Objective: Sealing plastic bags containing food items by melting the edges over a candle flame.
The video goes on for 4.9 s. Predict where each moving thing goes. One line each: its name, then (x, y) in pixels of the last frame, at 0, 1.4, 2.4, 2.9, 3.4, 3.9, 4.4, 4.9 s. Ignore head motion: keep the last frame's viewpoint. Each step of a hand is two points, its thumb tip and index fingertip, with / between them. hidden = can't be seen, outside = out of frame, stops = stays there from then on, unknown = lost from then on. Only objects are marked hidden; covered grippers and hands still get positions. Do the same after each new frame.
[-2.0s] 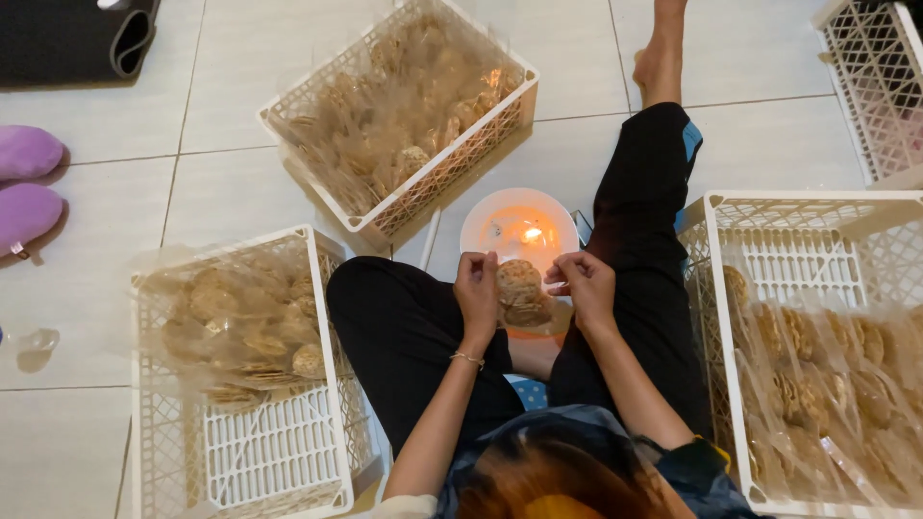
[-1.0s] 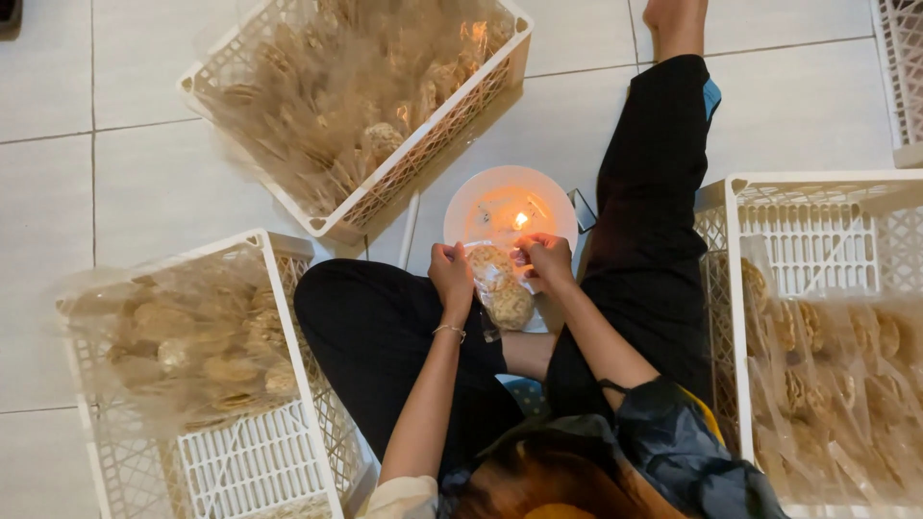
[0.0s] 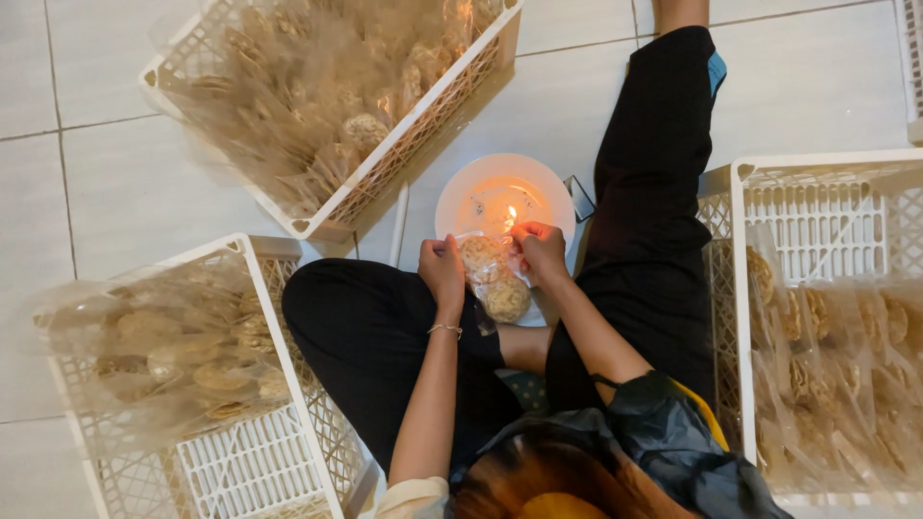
clear plastic bag of round crackers: (493, 275) (497, 275) (497, 274) (501, 273) (499, 275) (491, 292) (489, 299) (491, 300)
left hand: (448, 237)/(450, 249) (455, 236)/(456, 246) (459, 235)/(458, 244) (461, 232)/(460, 242) (460, 236)/(460, 245) (453, 252)/(453, 264) (456, 260)/(454, 269) (459, 261)/(457, 271)
right hand: (515, 231)/(510, 234) (524, 228)/(518, 232) (523, 229)/(518, 232) (528, 229)/(522, 233) (532, 233)/(526, 234) (526, 247)/(524, 242) (512, 254)/(514, 246) (515, 263)/(527, 224)

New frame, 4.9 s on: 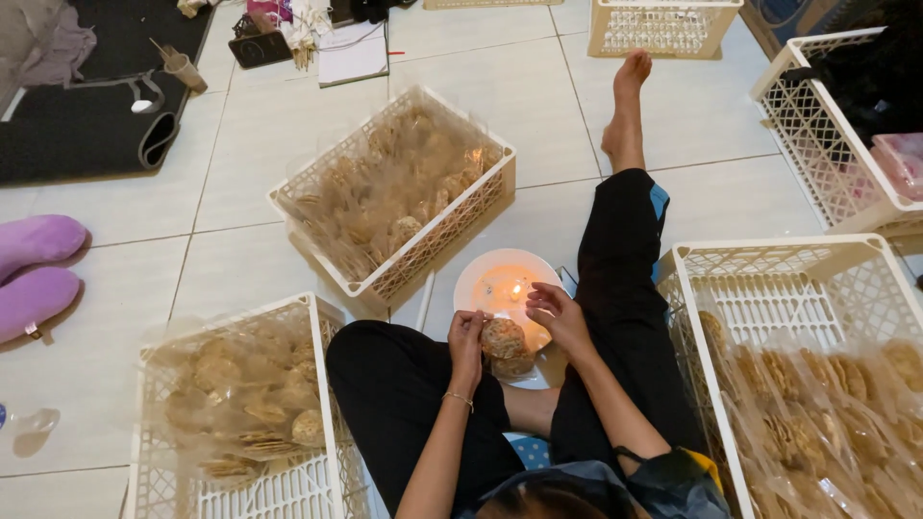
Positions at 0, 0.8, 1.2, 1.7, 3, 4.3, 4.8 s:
clear plastic bag of round crackers: (506, 346) (506, 347) (506, 345) (505, 346) (520, 355) stops
left hand: (480, 310)/(477, 318) (479, 310)/(476, 318) (478, 310)/(476, 318) (479, 310)/(477, 319) (512, 320)/(513, 315) (515, 322)/(512, 326) (512, 321)/(510, 326)
right hand: (525, 313)/(535, 283) (531, 312)/(536, 287) (530, 312)/(532, 289) (531, 311)/(530, 299) (515, 324)/(513, 318) (525, 311)/(522, 308) (525, 313)/(524, 315)

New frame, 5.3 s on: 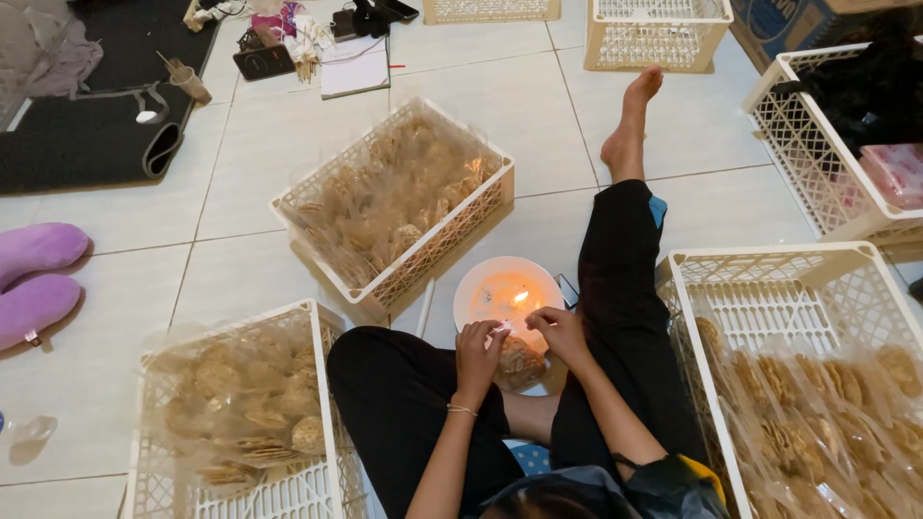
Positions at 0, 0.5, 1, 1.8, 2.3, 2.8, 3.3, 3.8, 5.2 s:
clear plastic bag of round crackers: (519, 359) (520, 357) (521, 358) (519, 353) (519, 365) (518, 363) (517, 362) (519, 358) (513, 339)
left hand: (511, 330)/(503, 327) (492, 331)/(488, 328) (486, 329)/(488, 332) (480, 322)/(482, 326) (484, 326)/(485, 331) (485, 324)/(487, 329) (486, 324)/(486, 329) (487, 322)/(487, 326) (479, 304)/(479, 312)
right hand: (527, 317)/(526, 321) (537, 313)/(533, 318) (539, 316)/(535, 319) (541, 310)/(534, 314) (545, 321)/(539, 323) (539, 322)/(534, 324) (536, 319)/(533, 324) (538, 317)/(534, 321) (530, 305)/(529, 309)

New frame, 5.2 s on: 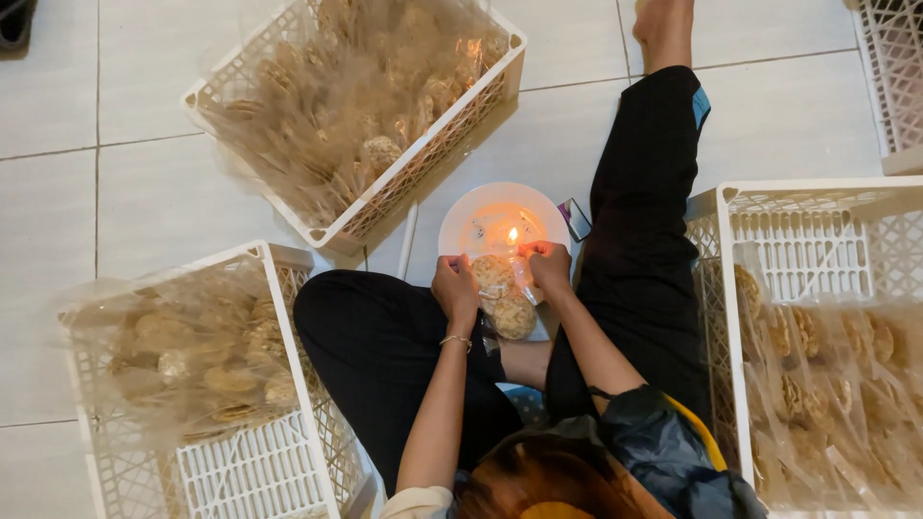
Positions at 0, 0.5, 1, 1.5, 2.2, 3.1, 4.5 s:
clear plastic bag of round crackers: (502, 294) (504, 295) (505, 295) (507, 295) (507, 296) (506, 294) (507, 318)
left hand: (463, 257)/(463, 265) (464, 256)/(463, 263) (468, 254)/(468, 263) (472, 254)/(472, 264) (471, 257)/(472, 265) (469, 259)/(470, 263) (480, 280)/(481, 283)
right hand: (522, 251)/(521, 254) (522, 250)/(522, 254) (527, 249)/(526, 254) (531, 250)/(529, 255) (529, 250)/(528, 254) (531, 252)/(531, 254) (533, 286)/(537, 257)

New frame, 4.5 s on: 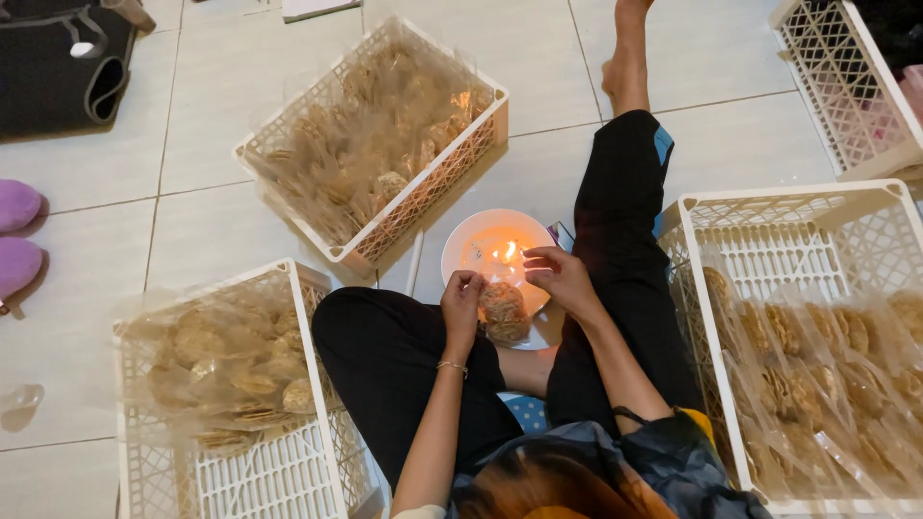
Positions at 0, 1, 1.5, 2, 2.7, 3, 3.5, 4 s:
clear plastic bag of round crackers: (503, 310) (503, 312) (505, 310) (504, 308) (501, 295) (500, 289) (501, 284) (501, 278)
left hand: (477, 276)/(479, 279) (480, 277)/(481, 280) (487, 277)/(480, 267) (479, 274)/(477, 275) (476, 258)/(473, 259) (474, 253)/(471, 254) (474, 246)/(470, 249) (472, 243)/(470, 248)
right hand: (525, 281)/(528, 255) (514, 283)/(517, 274) (517, 279)/(518, 274) (534, 260)/(530, 256) (528, 258)/(526, 259) (529, 251)/(525, 252) (529, 247)/(523, 250) (530, 243)/(522, 246)

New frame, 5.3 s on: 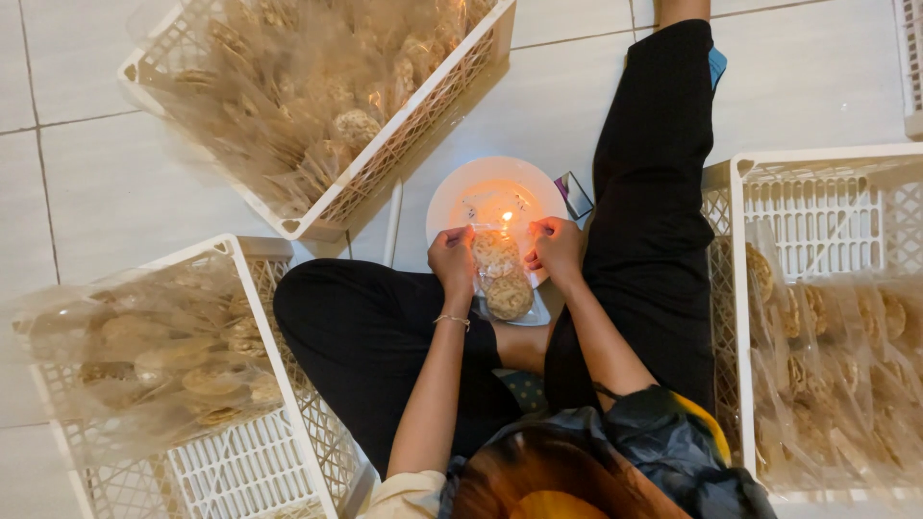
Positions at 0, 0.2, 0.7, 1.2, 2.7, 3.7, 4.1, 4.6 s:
clear plastic bag of round crackers: (502, 272) (502, 273) (506, 273) (506, 278) (504, 288) (505, 297) (506, 298) (512, 301)
left hand: (473, 228)/(468, 230) (472, 227)/(470, 229) (476, 228)/(473, 230) (472, 233)/(472, 235) (482, 243)/(481, 246) (482, 258)/(481, 259) (483, 261)/(483, 260) (493, 265)/(491, 266)
right hand: (533, 228)/(527, 233) (536, 228)/(530, 234) (538, 229)/(532, 236) (540, 233)/(539, 233) (533, 247)/(536, 224) (522, 271)/(522, 246) (518, 267)/(521, 259) (522, 267)/(524, 263)

